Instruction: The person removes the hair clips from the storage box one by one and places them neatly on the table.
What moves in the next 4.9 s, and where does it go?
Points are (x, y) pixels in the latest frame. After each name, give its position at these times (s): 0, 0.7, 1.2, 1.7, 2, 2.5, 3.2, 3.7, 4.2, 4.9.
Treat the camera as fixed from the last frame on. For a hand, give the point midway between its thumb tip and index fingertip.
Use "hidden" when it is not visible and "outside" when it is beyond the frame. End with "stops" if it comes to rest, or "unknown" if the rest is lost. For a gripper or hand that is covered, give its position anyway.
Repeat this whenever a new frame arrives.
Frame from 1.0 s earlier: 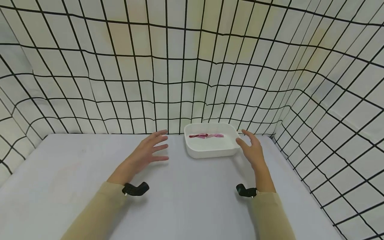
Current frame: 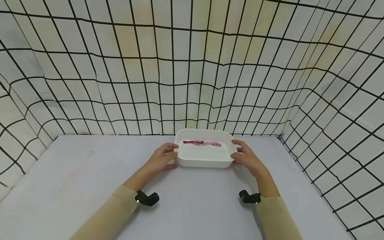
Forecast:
white plastic storage box: (205, 148) (188, 159) (184, 168) (184, 172) stops
left hand: (171, 150) (152, 154) (148, 160) (147, 165) stops
right hand: (224, 148) (211, 158) (208, 165) (207, 166) (195, 161) (185, 173) (186, 174) (186, 176) (180, 177) (186, 171)

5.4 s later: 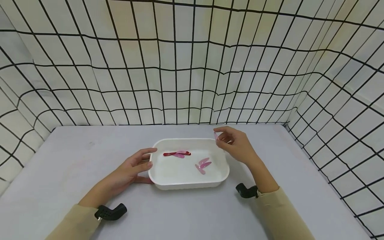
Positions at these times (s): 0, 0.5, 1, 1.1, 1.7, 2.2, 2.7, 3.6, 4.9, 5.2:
light pink hair clip: (216, 136) (228, 138) (227, 148) (227, 151) hidden hidden hidden hidden hidden hidden
light pink hair clip: (200, 169) (200, 169) (200, 169) (200, 169) (200, 169) (200, 169) (200, 171) (200, 173) (219, 135) (232, 130)
right hand: (208, 137) (217, 136) (218, 146) (218, 149) (216, 148) (205, 143) (191, 170) (194, 174) (208, 138) (220, 131)

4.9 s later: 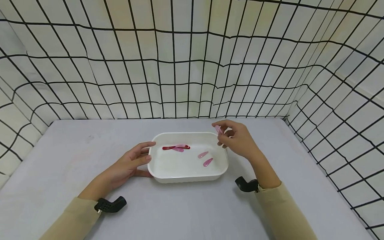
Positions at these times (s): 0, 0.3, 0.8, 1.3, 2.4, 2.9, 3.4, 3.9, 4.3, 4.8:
light pink hair clip: (218, 130) (231, 125) (234, 132) (234, 139) (230, 147) (231, 151) stops
right hand: (207, 132) (219, 126) (224, 133) (223, 135) (220, 140) (222, 142) (219, 138) (205, 142) (195, 153) (192, 163)

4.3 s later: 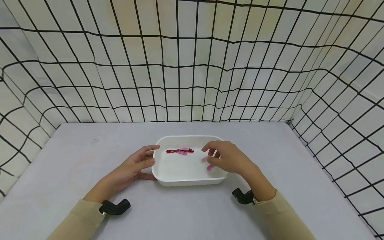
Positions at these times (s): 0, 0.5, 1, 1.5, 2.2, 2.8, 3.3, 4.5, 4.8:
bright pink hair clip: (211, 167) (211, 162) (212, 158) (213, 154) (225, 140) (234, 139) (239, 147) (241, 153) (240, 153)
right hand: (199, 156) (196, 166) (195, 165) (200, 155) (214, 139) (224, 137) (228, 143) (229, 146) (224, 140)

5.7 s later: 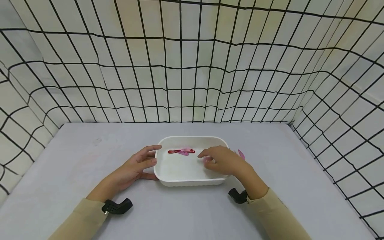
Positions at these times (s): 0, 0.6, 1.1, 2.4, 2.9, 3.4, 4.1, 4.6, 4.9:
light pink hair clip: (208, 159) hidden hidden (213, 150) (230, 137) (239, 139) (242, 147) (245, 152) (244, 153)
right hand: (195, 161) (193, 161) (195, 165) (204, 148) (221, 136) (228, 137) (233, 143) (235, 147) (234, 147)

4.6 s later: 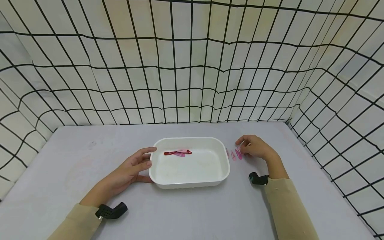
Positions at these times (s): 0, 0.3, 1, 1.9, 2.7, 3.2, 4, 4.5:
light pink hair clip: (182, 151) (182, 151) (182, 151) hidden (187, 165) (188, 162) (204, 147) (226, 135)
bright pink hair clip: (179, 155) (179, 155) (179, 155) (180, 166) stops
dark red hair clip: hidden hidden (186, 153) (187, 163) stops
right hand: (231, 147) (231, 146) (194, 145) (177, 160) (182, 166) (182, 162) (194, 146) (215, 136)

